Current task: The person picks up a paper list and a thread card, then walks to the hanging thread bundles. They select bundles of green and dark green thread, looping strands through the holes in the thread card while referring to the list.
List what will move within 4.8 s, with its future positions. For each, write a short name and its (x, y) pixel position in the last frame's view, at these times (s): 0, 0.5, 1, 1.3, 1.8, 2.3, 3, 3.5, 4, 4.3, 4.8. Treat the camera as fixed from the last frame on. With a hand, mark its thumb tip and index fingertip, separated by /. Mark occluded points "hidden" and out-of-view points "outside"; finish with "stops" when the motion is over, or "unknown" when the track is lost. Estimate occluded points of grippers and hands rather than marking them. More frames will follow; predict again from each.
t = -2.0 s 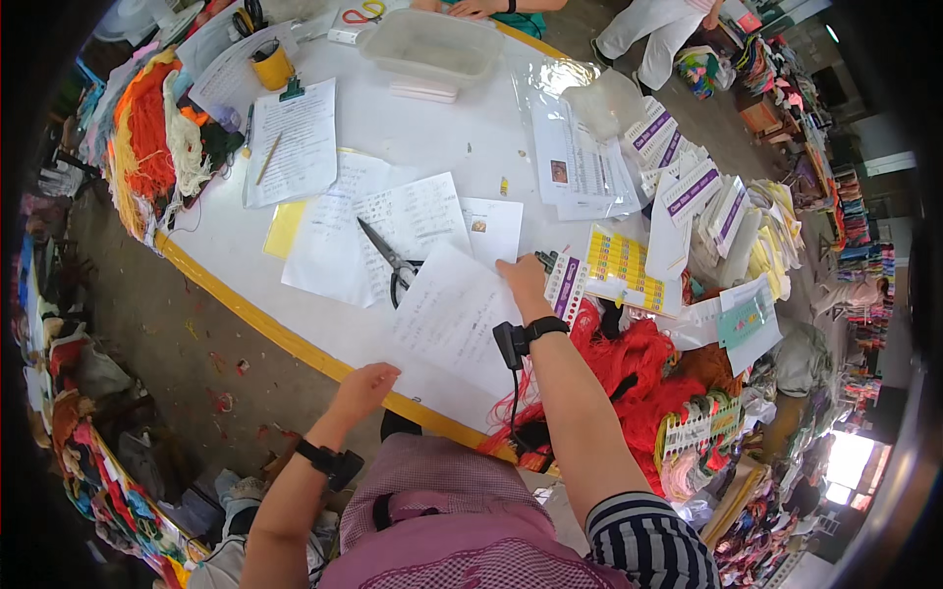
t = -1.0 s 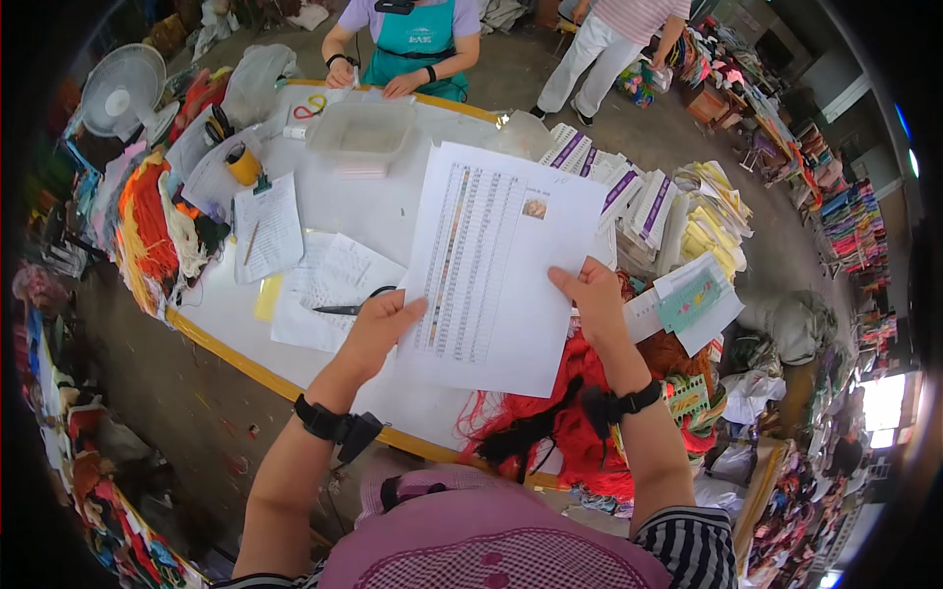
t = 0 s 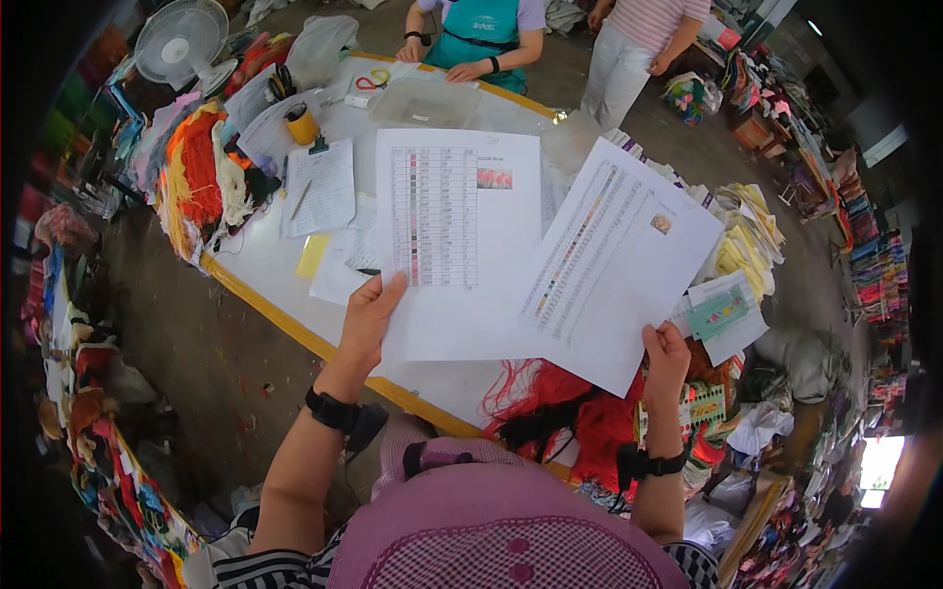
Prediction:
printed chart sheet with pink picture: (457, 243) (414, 280) (379, 310) (379, 319) (349, 357) (327, 361) (301, 391) (229, 410) (242, 438) (259, 444) (261, 422)
printed chart sheet with tan picture: (619, 265) (610, 184) (614, 150) hidden hidden hidden hidden hidden hidden hidden hidden
handwritten paper sheet: (494, 294) (494, 294) (494, 294) (494, 294) (477, 284) (503, 286) stops
left hand: (401, 277)/(414, 274) (361, 313)/(369, 306) (334, 347)/(343, 340) (336, 353)/(342, 347) (316, 397)/(323, 390) (303, 399)/(311, 397) (288, 412)/(289, 403) (239, 460)/(235, 444) (256, 489)/(251, 476) (272, 491)/(269, 479) (270, 466)/(267, 455)
right hand: (647, 328)/(644, 325) (640, 233)/(642, 237) (637, 188)/(637, 192) (642, 183)/(635, 187) (494, 315)/(504, 273) (531, 313)/(542, 284) (513, 359)/(517, 347) (528, 392)/(535, 386) unknown

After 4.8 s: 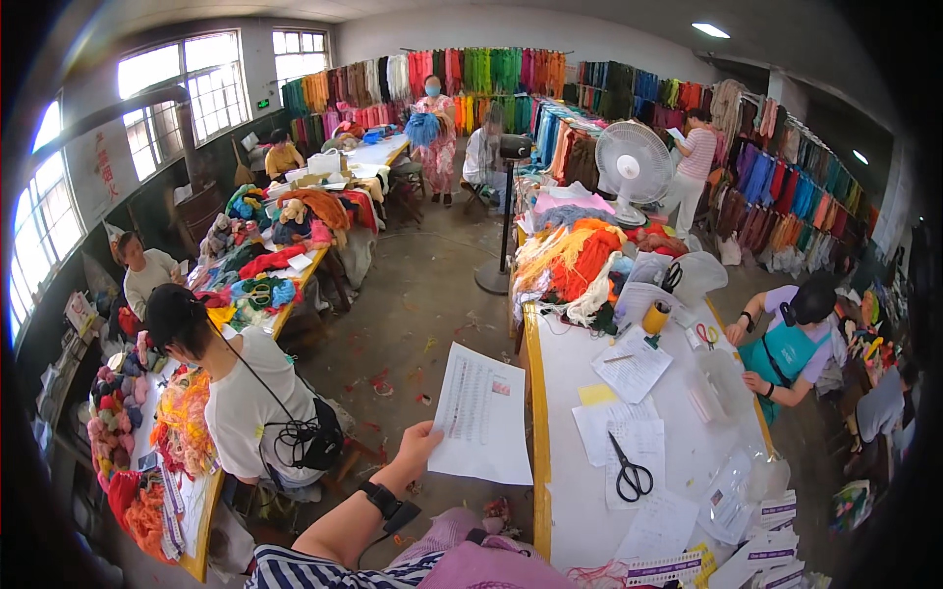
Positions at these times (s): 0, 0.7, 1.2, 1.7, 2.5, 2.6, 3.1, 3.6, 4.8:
printed chart sheet with pink picture: (482, 417) (486, 399) (543, 359) (559, 345) (559, 345) (561, 345) (555, 355) (557, 364) (563, 360)
left hand: (443, 435)/(449, 429) (443, 412)/(448, 407) (514, 374)/(518, 369) (530, 357)/(530, 356) (550, 369)/(541, 340) (552, 369)/(551, 337) (567, 370)/(557, 337) (560, 361)/(549, 330) (527, 329)/(532, 329)

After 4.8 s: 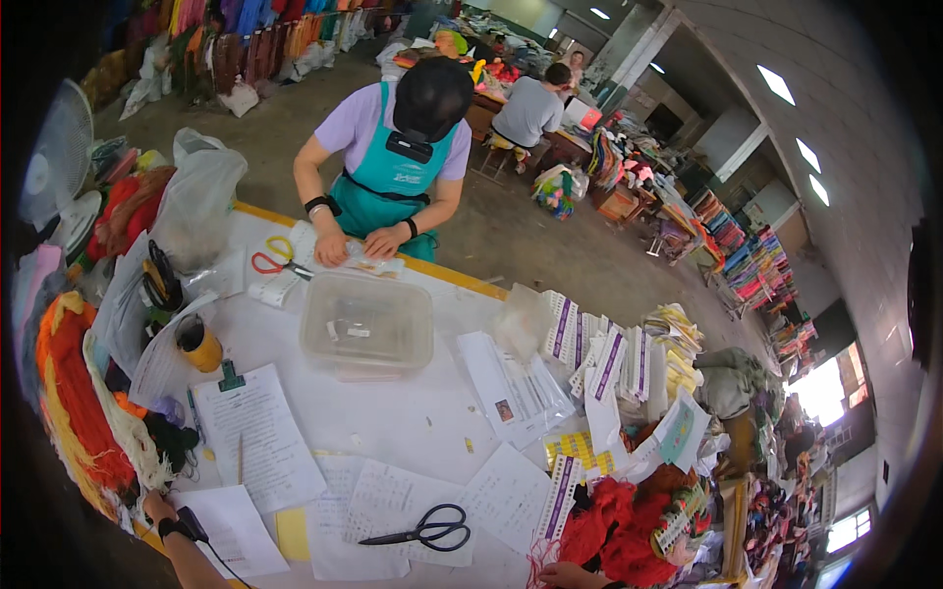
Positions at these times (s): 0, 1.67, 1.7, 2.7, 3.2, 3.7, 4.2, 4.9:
left hand: (156, 506)/(155, 498) outside outside outside outside outside outside outside
right hand: (540, 580)/(540, 577) outside/(561, 582) (585, 588)/(564, 572) (541, 558)/(541, 559) (554, 566)/(552, 567) outside outside outside

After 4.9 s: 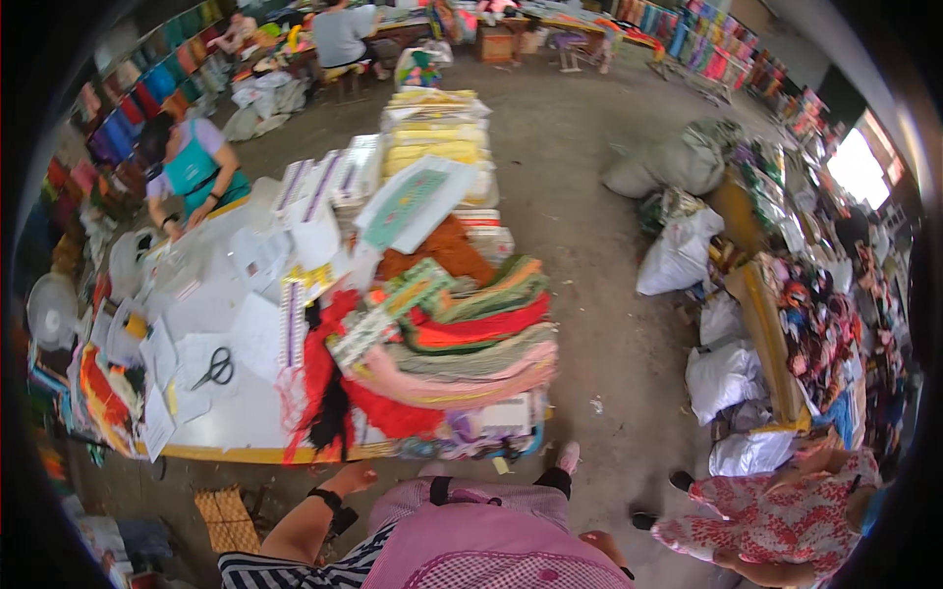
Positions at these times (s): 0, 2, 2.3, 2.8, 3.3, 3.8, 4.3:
left hand: (376, 479)/(373, 480) (524, 209)/(526, 213) (495, 181)/(495, 185) (399, 151)/(402, 153) (291, 159)/(294, 164) (240, 162)/(244, 162) (176, 192)/(178, 196)
right hand: (580, 534)/(582, 536) (521, 102)/(522, 105) (450, 88)/(450, 91) (345, 91)/(347, 92) (323, 97)/(325, 98) (241, 120)/(244, 121) (218, 131)/(220, 131)

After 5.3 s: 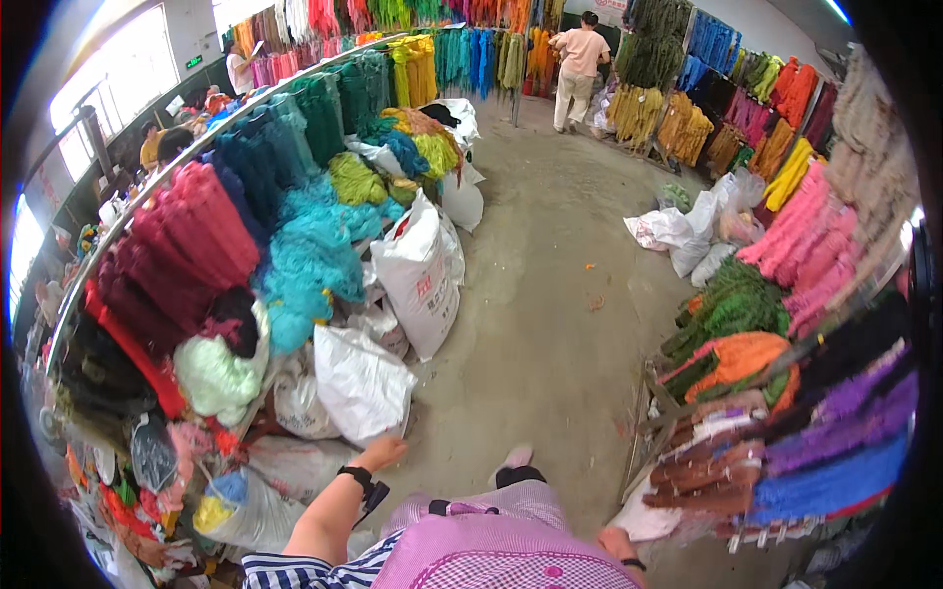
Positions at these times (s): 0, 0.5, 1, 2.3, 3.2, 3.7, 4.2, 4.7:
bright green thread bundle: hidden hidden hidden (427, 64) (427, 64) (434, 63) (438, 57) (455, 40)
left hand: (404, 448)/(401, 447) (443, 358)/(436, 366) (470, 216)/(467, 223) (459, 94)/(456, 98) (404, 72)/(404, 74) (428, 35)/(428, 34) (428, 29)/(429, 29) (405, 38)/(406, 40)
right hand: (595, 541)/(598, 545) (626, 337)/(626, 342) (622, 253)/(623, 256) (534, 103)/(537, 105) (448, 21)/(449, 20) (438, 29)/(439, 28) (430, 26)/(432, 26) (432, 15)/(433, 16)

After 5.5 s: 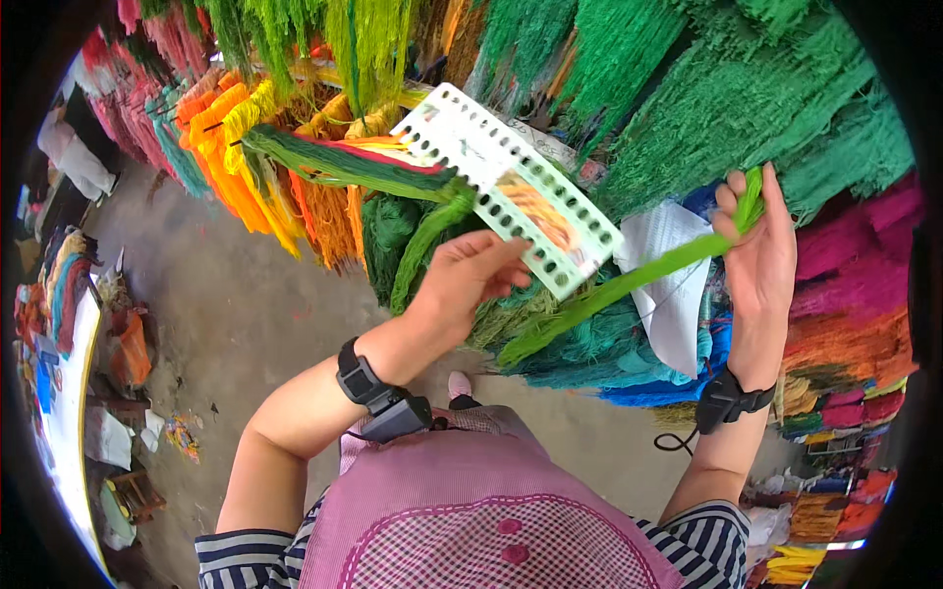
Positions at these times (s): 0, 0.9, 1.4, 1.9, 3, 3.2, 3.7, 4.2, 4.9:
bright green thread bundle: (678, 258) (530, 247) (536, 247) (524, 258) (521, 265) (520, 269) (495, 265) (449, 263) (400, 285)
perforated thread card with threads: (508, 188) (492, 224) (492, 225) (495, 228) (486, 223) (479, 223) (477, 226) (484, 226) (493, 230)
left hand: (517, 242)/(521, 252) (483, 254)/(488, 245) (487, 255)/(493, 252) (434, 278)/(439, 274) (497, 261)/(501, 252) (469, 261)/(476, 249) (455, 272)/(447, 268) (416, 263)/(420, 262) (282, 273)/(268, 275)
right hand: (771, 172)/(752, 185) (500, 239)/(499, 227) (498, 260)/(499, 238) (497, 257)/(499, 231) (493, 254)/(479, 227) (507, 249)/(495, 238) (502, 241)/(492, 236) (502, 244)/(484, 235) (496, 234)/(480, 234)

